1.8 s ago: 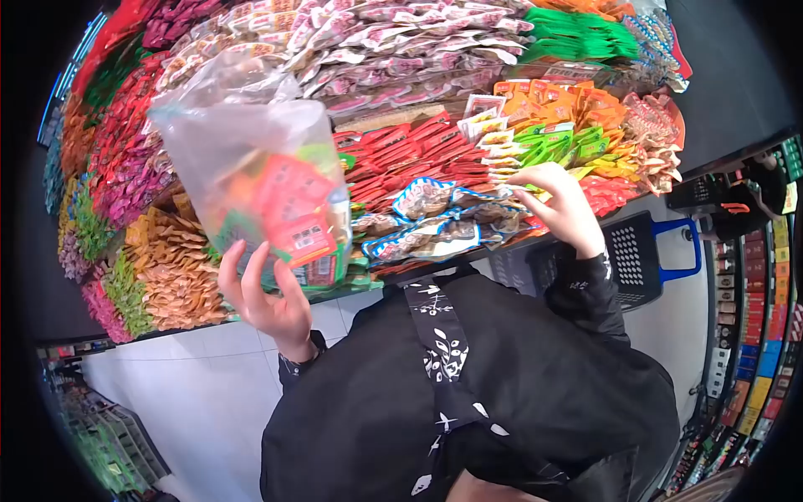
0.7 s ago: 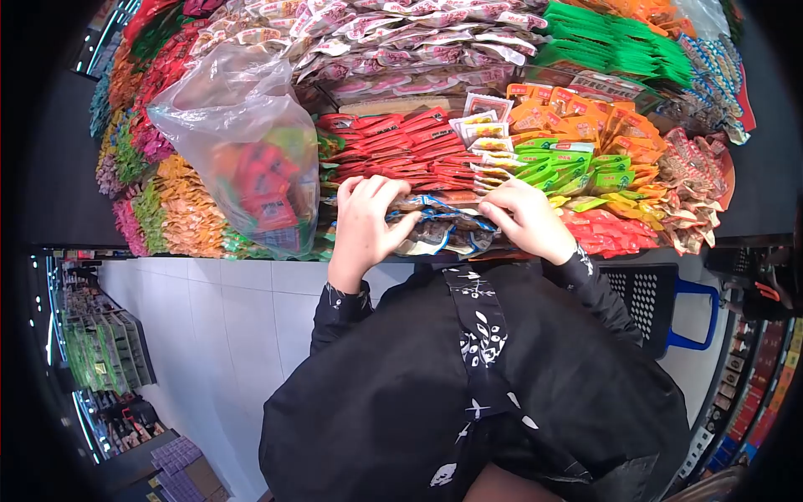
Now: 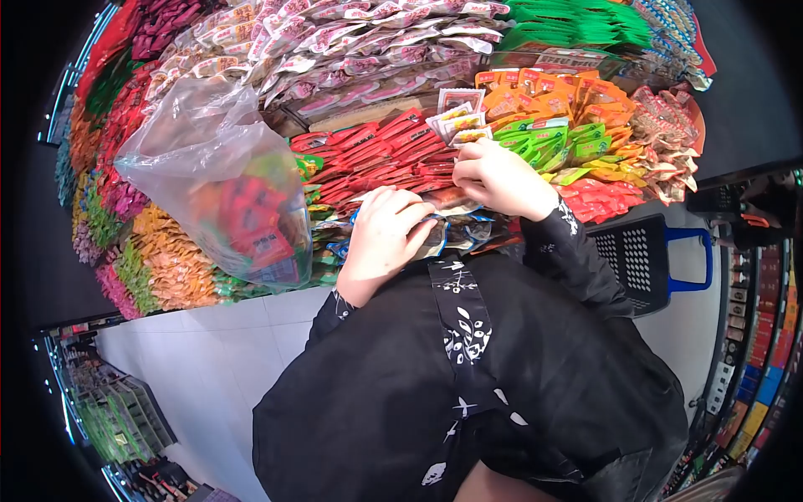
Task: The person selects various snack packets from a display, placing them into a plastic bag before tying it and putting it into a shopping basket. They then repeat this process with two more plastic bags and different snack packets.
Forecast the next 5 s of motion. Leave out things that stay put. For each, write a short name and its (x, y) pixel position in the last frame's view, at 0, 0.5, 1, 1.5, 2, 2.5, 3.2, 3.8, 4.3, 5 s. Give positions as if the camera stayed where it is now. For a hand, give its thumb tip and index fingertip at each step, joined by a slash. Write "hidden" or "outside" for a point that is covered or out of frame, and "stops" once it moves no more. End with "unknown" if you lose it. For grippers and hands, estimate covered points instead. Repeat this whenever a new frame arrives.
clear plastic bag of snacks: (226, 191) (226, 191) (226, 191) (226, 191) (226, 191) (226, 191) (226, 191) (226, 191) (226, 191) (240, 216)
small red snack packet: hidden hidden (439, 198) (440, 184) (376, 168) (370, 177) (358, 182) (311, 162) (261, 142) hidden
bunch of white-edged snack packets: (458, 115) (458, 115) (458, 115) (458, 115) (455, 114) (447, 121) (472, 90) (396, 174) (330, 125) (196, 160)
left hand: (431, 222)/(429, 211) (429, 227)/(428, 220) (427, 231)/(426, 222) (429, 199)/(420, 176) (370, 176)/(366, 143) (364, 182)/(366, 154) (352, 182)/(352, 157) (391, 203)/(363, 155) (230, 220)/(158, 167) (130, 179)/(125, 171)
right hand: (462, 189)/(467, 183) (458, 199)/(457, 193) (456, 195)/(444, 183) (443, 201)/(438, 172) (472, 126)/(462, 107) (454, 114)/(458, 108) (500, 74)/(495, 66) (374, 168)/(375, 118) (282, 105)/(281, 82) (138, 171)/(141, 168)

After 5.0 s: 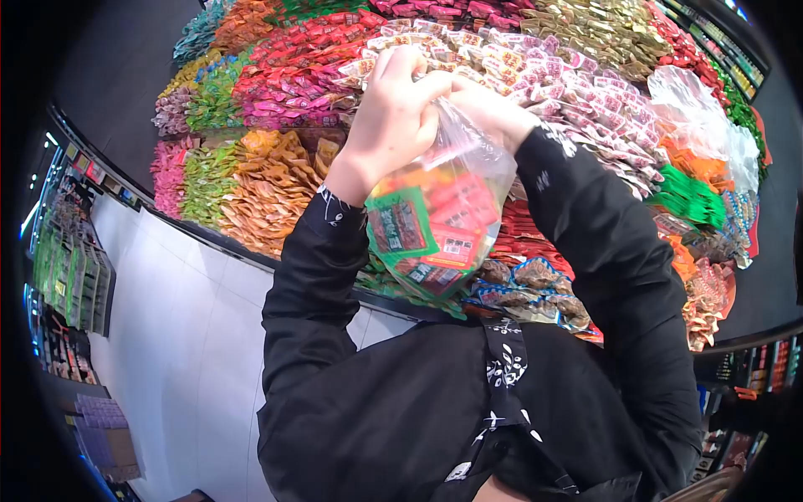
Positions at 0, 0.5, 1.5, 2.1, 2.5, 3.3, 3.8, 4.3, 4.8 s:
clear plastic bag of snacks: (439, 211) (433, 205) (430, 215) (498, 406) (469, 416) (313, 309) (265, 286) (251, 165) (280, 120)
bunch of white-edged snack packets: (449, 141) (426, 198) hidden hidden hidden hidden hidden (178, 187) (227, 151)
left hand: (427, 102)/(440, 93) (412, 105)/(411, 97) (235, 264)/(213, 253) outside/(352, 477) outside (260, 410)/(256, 413) (196, 302)/(184, 245) (187, 116)/(183, 104) (193, 93)/(198, 98)
right hand: (420, 102)/(411, 101) (481, 157)/(473, 149) (674, 205)/(629, 226) outside/(622, 480) outside/(552, 495) (259, 421)/(275, 413) (160, 300)/(172, 292) (167, 102)/(193, 109) (291, 12)/(310, 39)

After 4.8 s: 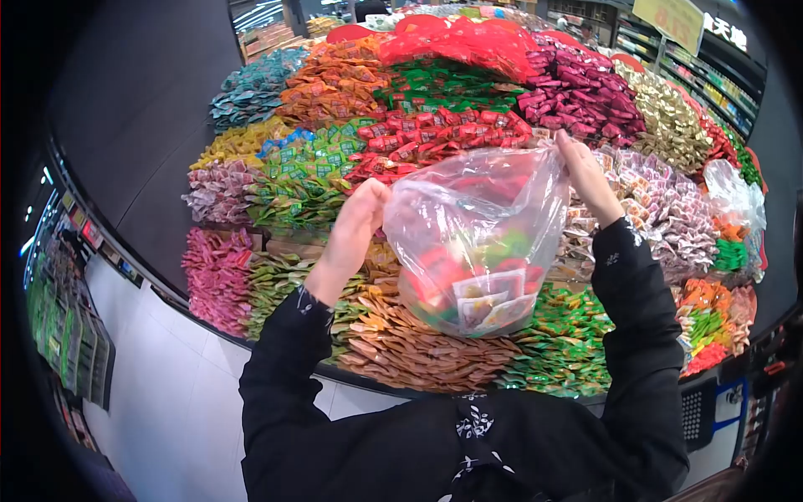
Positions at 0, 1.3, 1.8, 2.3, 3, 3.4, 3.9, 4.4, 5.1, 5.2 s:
clear plastic bag of snacks: (474, 245) (477, 246) (480, 248) (478, 247) (477, 249) (477, 246) (469, 244) (501, 250) (489, 243) (499, 251)
bunch of white-edged snack packets: (493, 301) hidden hidden hidden hidden hidden hidden (480, 286) hidden hidden
bunch of green snack packets: hidden (458, 75) (460, 70) (456, 66) (455, 59) (482, 80) (470, 215) (493, 230) (504, 222) (508, 222)
green snack packet: hidden hidden hidden hidden hidden hidden hidden (520, 108) (465, 216) (473, 223)
left hand: (378, 193)/(383, 203) (403, 217)/(414, 166) (402, 217)/(413, 170) (399, 219)/(412, 174) (398, 206)/(413, 184) (408, 219)/(411, 171) (400, 229)/(403, 163) (432, 248)/(448, 196) (410, 226)/(427, 179) (425, 237)/(453, 199)
right hand: (557, 128)/(560, 166) (473, 75)/(464, 70) (466, 69)/(466, 66) (464, 65)/(458, 59) (459, 56)/(458, 43) (488, 76)/(486, 53) (487, 134)/(481, 118) (527, 98)/(525, 95) (497, 115)/(492, 108) (496, 85)/(492, 71)

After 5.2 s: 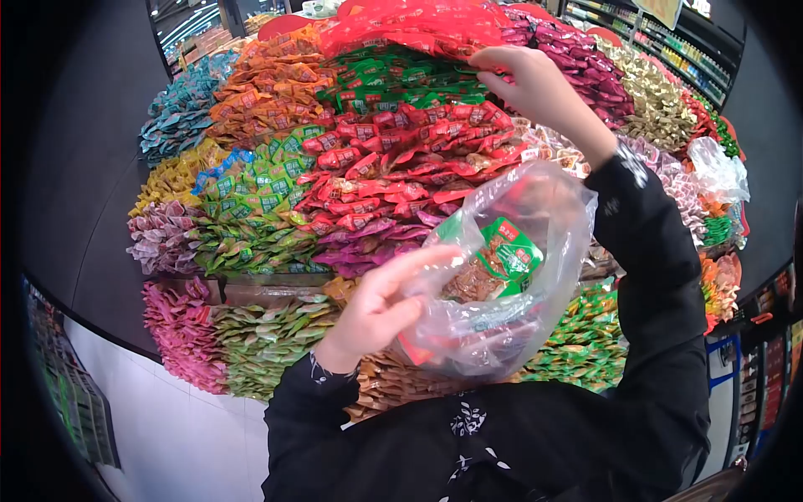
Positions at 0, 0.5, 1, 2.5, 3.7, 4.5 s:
clear plastic bag of snacks: (496, 279) (501, 278) (506, 276) (480, 264) (480, 264) (489, 290)
green snack packet: (470, 266) (463, 276) (465, 272) (462, 247) (462, 247) hidden
large red snack packet: hidden (434, 20) (434, 20) (469, 29) (497, 10) (496, 190)
left hand: (418, 304)/(447, 249) (428, 311)/(459, 270) (428, 309)/(454, 269) (443, 45)/(433, 22) (434, 49)/(433, 29) (432, 324)/(459, 303)
right hand: (484, 76)/(476, 58) (448, 29)/(443, 16) (439, 26)/(443, 8) (461, 47)/(462, 33) outside (520, 135)/(496, 144)

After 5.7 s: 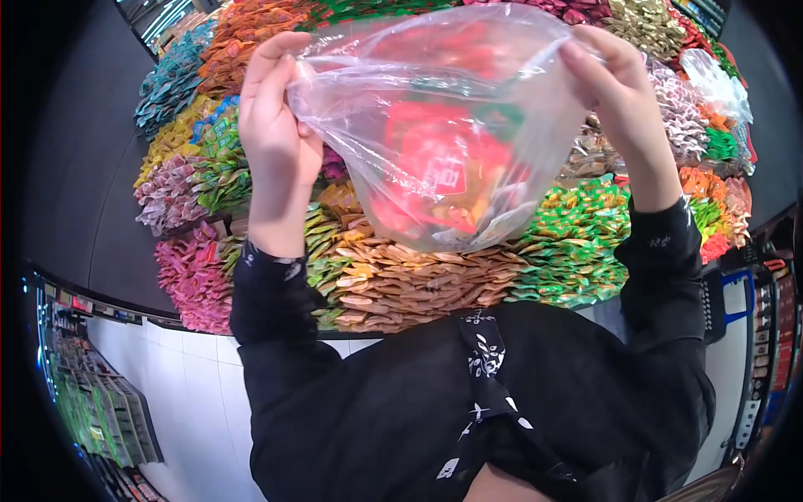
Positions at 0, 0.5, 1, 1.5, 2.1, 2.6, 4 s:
clear plastic bag of snacks: (439, 132) (442, 209) (546, 404) (682, 410) (710, 359) (739, 322) (671, 312)
bunch of green snack packets: (499, 123) (537, 218) (566, 339) (672, 384) (691, 365) hidden hidden
green snack packet: hidden hidden (530, 359) (682, 381) (705, 346) hidden hidden
large red snack packet: (439, 169) (419, 338) (578, 472) (706, 427) (718, 361) (741, 320) (672, 308)
left hand: (273, 58)/(292, 36) (168, 165)/(173, 121) (335, 490)/(354, 474) (691, 419)/(662, 415) (717, 342)/(712, 332) (746, 299)/(743, 295) (669, 295)/(666, 296)
right hand: (564, 50)/(560, 69) (726, 158)/(713, 105) outside/(668, 486) (705, 467)/(708, 464) (722, 386)/(719, 399) (751, 340)/(747, 350) (673, 328)/(670, 328)

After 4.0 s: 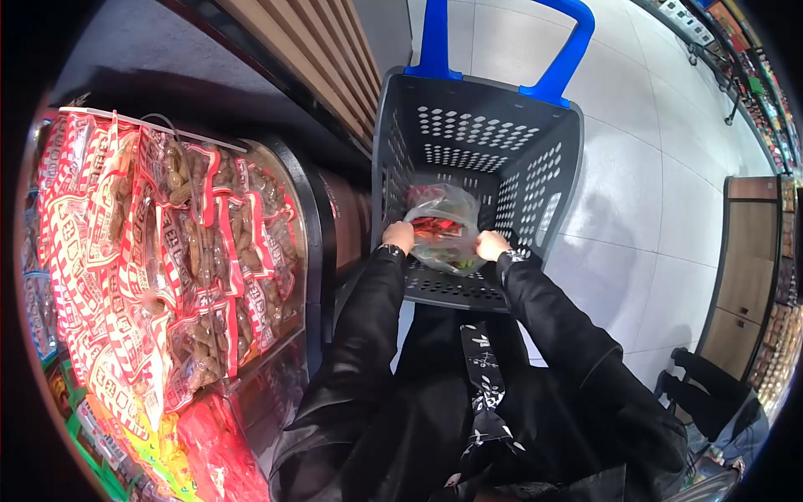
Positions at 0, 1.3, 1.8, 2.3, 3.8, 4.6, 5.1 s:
left hand: (406, 234)/(407, 233) outside unknown
right hand: (476, 247)/(475, 246) outside unknown

